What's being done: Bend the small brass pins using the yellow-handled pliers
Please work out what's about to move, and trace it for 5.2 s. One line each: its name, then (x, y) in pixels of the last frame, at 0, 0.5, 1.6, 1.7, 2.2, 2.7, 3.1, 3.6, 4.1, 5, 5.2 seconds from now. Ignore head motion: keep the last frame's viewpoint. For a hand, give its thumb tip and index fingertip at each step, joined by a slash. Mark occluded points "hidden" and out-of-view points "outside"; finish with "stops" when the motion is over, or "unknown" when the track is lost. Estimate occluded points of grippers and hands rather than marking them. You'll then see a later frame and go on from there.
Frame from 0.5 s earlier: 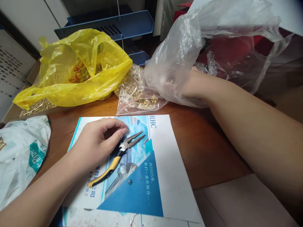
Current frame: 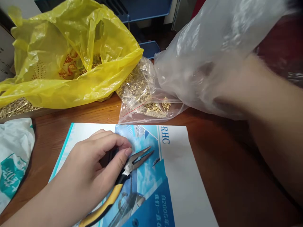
small brass pin: hidden hidden hidden hidden (133, 151) (128, 149) (127, 148) (125, 149) (125, 151) (125, 154) (124, 155)
left hand: (128, 150)/(130, 156) (126, 143)/(125, 156) (125, 131)/(107, 167) (122, 130)/(110, 165) (133, 147)/(120, 164) (135, 143)/(122, 167) (136, 143)/(123, 167) (134, 146)/(121, 166) (129, 146)/(116, 166) (135, 149)/(115, 170) (136, 149)/(117, 171)

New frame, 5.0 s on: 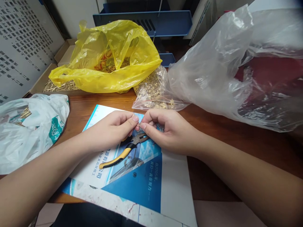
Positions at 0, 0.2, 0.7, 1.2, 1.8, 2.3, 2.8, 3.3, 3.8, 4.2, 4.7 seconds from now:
yellow-handled pliers: (128, 147) (128, 147) (128, 147) (128, 147) (128, 147) (128, 147) (128, 147) (128, 147) (128, 147) (138, 149) (147, 128)
small brass pin: (139, 125) (138, 125) (138, 123) (138, 123) hidden hidden (139, 121) (138, 118) (135, 113) hidden hidden
left hand: (146, 121)/(131, 133) (147, 121)/(132, 134) (146, 117)/(132, 129) (148, 119)/(132, 130) (145, 118)/(132, 130) (146, 116)/(134, 130) (139, 114)/(134, 130) (139, 118)/(134, 127) (136, 114)/(130, 114) (132, 122)/(129, 122) (130, 124)/(127, 124)
right hand: (142, 127)/(144, 131) (141, 127)/(143, 131) (141, 123)/(144, 130) (140, 125)/(144, 131) (137, 130)/(144, 130) (143, 124)/(146, 128) (145, 118)/(147, 125) (144, 118)/(144, 125) (138, 129)/(136, 126) (152, 155)/(155, 155) (149, 141)/(153, 136)

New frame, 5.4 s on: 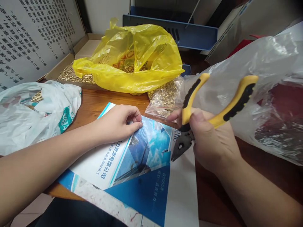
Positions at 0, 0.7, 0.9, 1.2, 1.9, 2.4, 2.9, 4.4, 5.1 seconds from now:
yellow-handled pliers: (199, 117) (179, 127) (184, 144) (167, 161) (172, 141) (164, 147) (165, 149) (174, 128) (166, 132)
small brass pin: hidden hidden hidden hidden (139, 117) (139, 121) (140, 125) (145, 125) hidden
left hand: (143, 125)/(140, 126) (140, 124)/(139, 124) (140, 124)/(139, 124) (141, 123)/(139, 123) (140, 124)/(142, 114) (139, 113)/(139, 124) (144, 125)/(138, 138) (146, 124)/(145, 130) (154, 129)/(146, 136)
right hand: (184, 109)/(166, 124) (199, 137)/(162, 123) unknown

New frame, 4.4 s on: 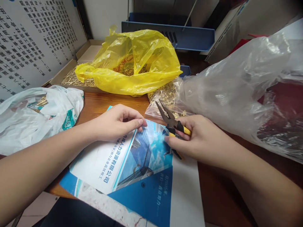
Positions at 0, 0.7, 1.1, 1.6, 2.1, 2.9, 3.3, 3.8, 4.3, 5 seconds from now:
yellow-handled pliers: (173, 128) (165, 132) (152, 123) stops
small brass pin: (144, 126) hidden hidden hidden (154, 141) (155, 134) (156, 133) (156, 132) (154, 130) (154, 134)
left hand: (146, 125)/(145, 131) (153, 129)/(146, 136) (161, 141)/(149, 149) (161, 153)/(147, 159) (157, 145)/(142, 158) (157, 136)/(150, 149) (157, 136)/(149, 149) (155, 138)/(151, 148) (154, 136)/(151, 145) (153, 140)/(150, 148)
right hand: (168, 141)/(186, 138) (158, 134)/(151, 122) (157, 140)/(153, 143) (158, 144)/(155, 151) (159, 139)/(160, 150) (154, 137)/(160, 145) (154, 136)/(161, 146) (154, 134)/(156, 144) (155, 131)/(153, 143) (154, 134)/(155, 147)

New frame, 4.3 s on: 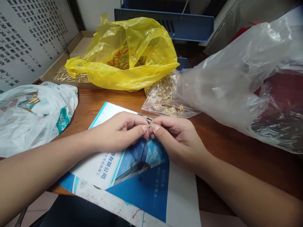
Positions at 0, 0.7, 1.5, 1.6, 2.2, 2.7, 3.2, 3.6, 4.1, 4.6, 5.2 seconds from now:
yellow-handled pliers: (147, 119) (147, 119) (147, 119) (147, 119) (147, 119) (147, 119) (147, 119) (147, 119) (160, 126) (163, 106) (159, 119)
small brass pin: (150, 126) (149, 130) (151, 135) (150, 135) (148, 136) (149, 134) (147, 134) (149, 133) (141, 121) hidden hidden
left hand: (150, 132)/(146, 141) (149, 136)/(146, 144) (151, 138)/(145, 150) (151, 139)/(145, 150) (152, 140)/(144, 150) (152, 140)/(147, 149) (149, 135)/(144, 144) (151, 139)/(143, 142) (144, 126)/(138, 125) (136, 124)/(136, 125) (149, 132)/(146, 139)
right hand: (150, 126)/(149, 139) (149, 130)/(151, 143) (149, 131)/(152, 148) (149, 133)/(152, 148) (144, 134)/(147, 148) (145, 135)/(150, 147) (146, 133)/(153, 145) (148, 129)/(153, 144) (156, 133)/(165, 126) (163, 113)/(166, 120) (146, 124)/(147, 121)

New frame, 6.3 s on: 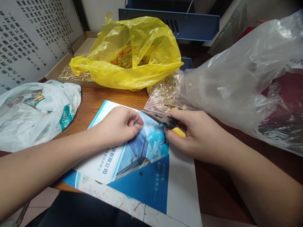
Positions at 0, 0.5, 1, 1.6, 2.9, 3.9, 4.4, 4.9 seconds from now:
yellow-handled pliers: (169, 124) (164, 128) (168, 123) (170, 119) (163, 123) (159, 126) (160, 125) (165, 123)
small brass pin: (137, 122) (137, 120) (140, 119) (145, 114) (139, 119) hidden hidden hidden
left hand: (140, 127)/(140, 130) (141, 126)/(141, 129) (142, 124)/(141, 124) (147, 121)/(144, 121) (141, 125)/(145, 125) (141, 127)/(143, 128) (140, 129)/(143, 127) (142, 126)/(144, 127)
right hand: (169, 133)/(173, 133) (167, 135)/(171, 134) (167, 129)/(161, 122) (166, 126)/(161, 123) (162, 130)/(156, 123) (164, 130)/(153, 123) (163, 130)/(154, 127) (165, 126)/(156, 119)

